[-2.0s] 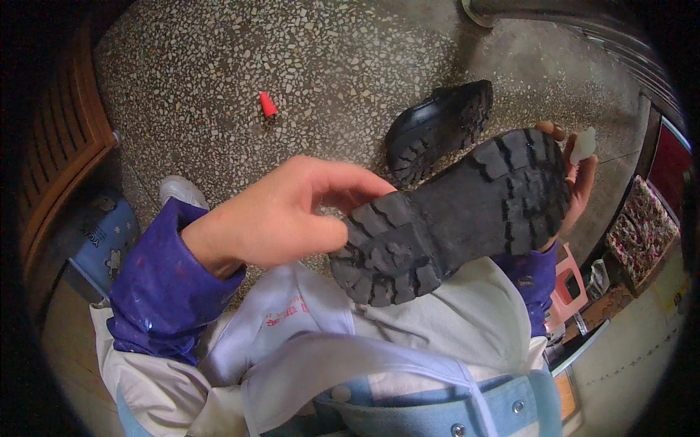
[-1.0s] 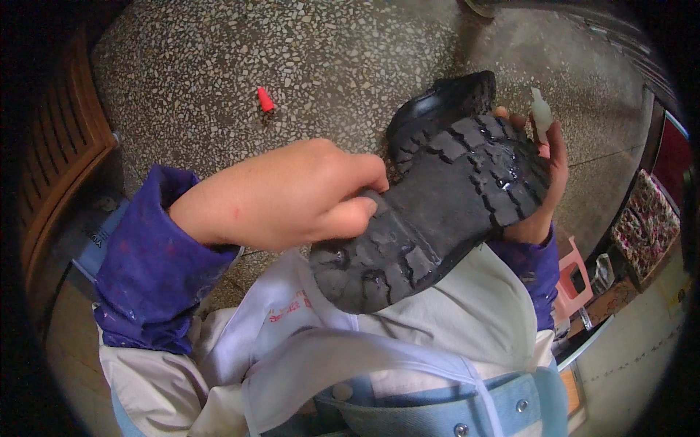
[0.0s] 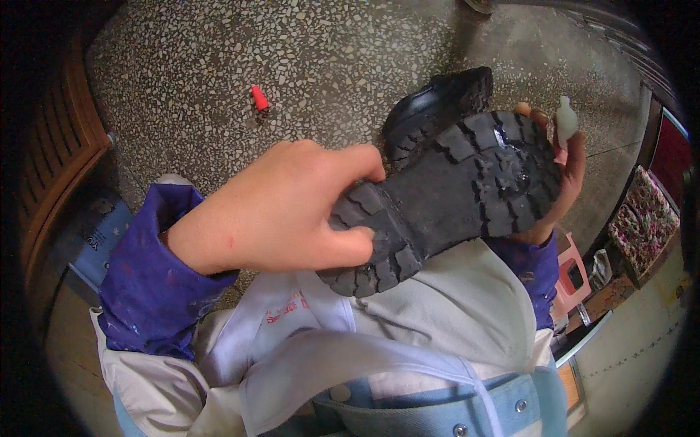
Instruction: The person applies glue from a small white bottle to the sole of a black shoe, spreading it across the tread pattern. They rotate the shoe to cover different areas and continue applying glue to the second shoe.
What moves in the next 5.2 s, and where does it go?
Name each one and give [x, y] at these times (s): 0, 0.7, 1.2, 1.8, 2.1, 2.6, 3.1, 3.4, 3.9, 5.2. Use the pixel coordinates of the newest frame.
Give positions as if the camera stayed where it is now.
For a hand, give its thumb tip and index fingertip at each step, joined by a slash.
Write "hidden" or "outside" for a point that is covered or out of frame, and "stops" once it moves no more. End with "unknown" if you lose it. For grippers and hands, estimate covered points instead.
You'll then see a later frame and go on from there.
black shoe with treaded sole: [437, 202] [450, 184] [452, 188] [454, 169] [459, 175] [457, 172] [463, 163] [458, 169] [404, 148] [404, 145]
small white glue bottle: [565, 121] [575, 132] [579, 134] [597, 146] [618, 165] [610, 152] [583, 137] [574, 133] [581, 249] [591, 173]
left hand: [351, 228]/[365, 183] [346, 242]/[392, 158] [346, 259]/[399, 158] [367, 247]/[358, 109] [371, 233]/[346, 104] [364, 226]/[350, 104] [406, 291]/[317, 62] [403, 273]/[367, 93] [396, 241]/[330, 102] [363, 257]/[283, 96]
right hand: [580, 138]/[556, 106] [584, 147]/[569, 126] [589, 151]/[572, 124] [602, 165]/[585, 135] [624, 191]/[606, 149] [618, 181]/[595, 138] [592, 157]/[579, 127] [580, 146]/[569, 116] [579, 303]/[628, 240] [593, 202]/[606, 165]

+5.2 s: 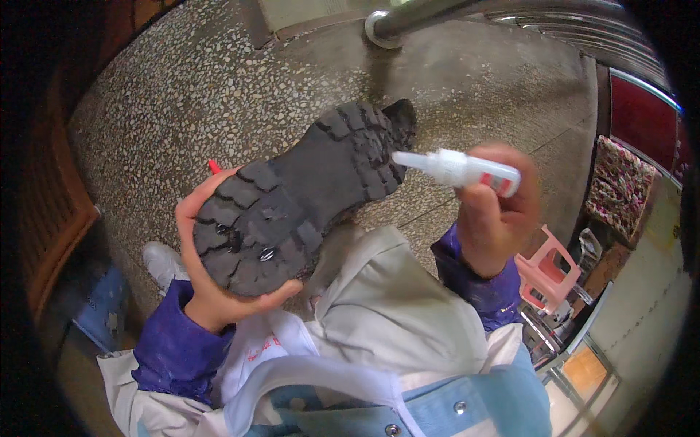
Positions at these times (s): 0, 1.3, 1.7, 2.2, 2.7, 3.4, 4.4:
black shoe with treaded sole: [304, 197] [297, 228] [294, 239] [294, 246] [299, 246] [291, 234] [287, 238]
small white glue bottle: [462, 170] [377, 182] [368, 194] [363, 204] [363, 208] [355, 193] [359, 200]
left hand: [295, 284]/[216, 180] [304, 314]/[225, 207] [311, 316]/[236, 215] [312, 309]/[251, 229] [319, 312]/[263, 242] [310, 308]/[253, 218] [303, 296]/[248, 217]
right hand: [466, 195]/[482, 157] [363, 198]/[384, 173] [352, 210]/[370, 186] [349, 225]/[365, 195] [348, 228]/[368, 200] [359, 215]/[363, 185] [359, 218]/[368, 197]

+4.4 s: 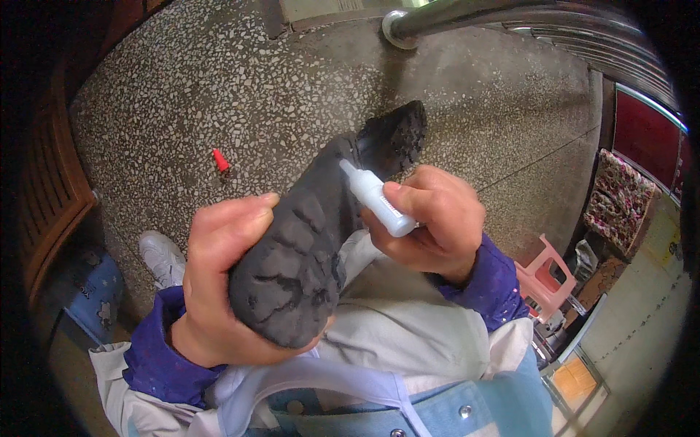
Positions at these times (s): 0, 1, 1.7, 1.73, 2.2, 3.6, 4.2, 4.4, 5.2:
black shoe with treaded sole: [304, 235] [310, 234] [305, 229] [303, 229] hidden [293, 220] [277, 210] [287, 214] [331, 252]
small white glue bottle: [377, 199] [373, 210] [431, 173] [429, 173] [394, 189] [400, 198] [486, 205] [472, 234] [433, 235]
left hand: [314, 297]/[268, 210] [319, 313]/[265, 220] [304, 304]/[236, 193] [301, 305]/[232, 192] unknown
right hand: [374, 218]/[389, 197] [356, 222]/[385, 212] [407, 200]/[447, 165] [406, 199]/[445, 164] [381, 201]/[404, 183] [389, 212]/[410, 195] [460, 241]/[502, 190] [446, 257]/[483, 218] [409, 256]/[430, 244]

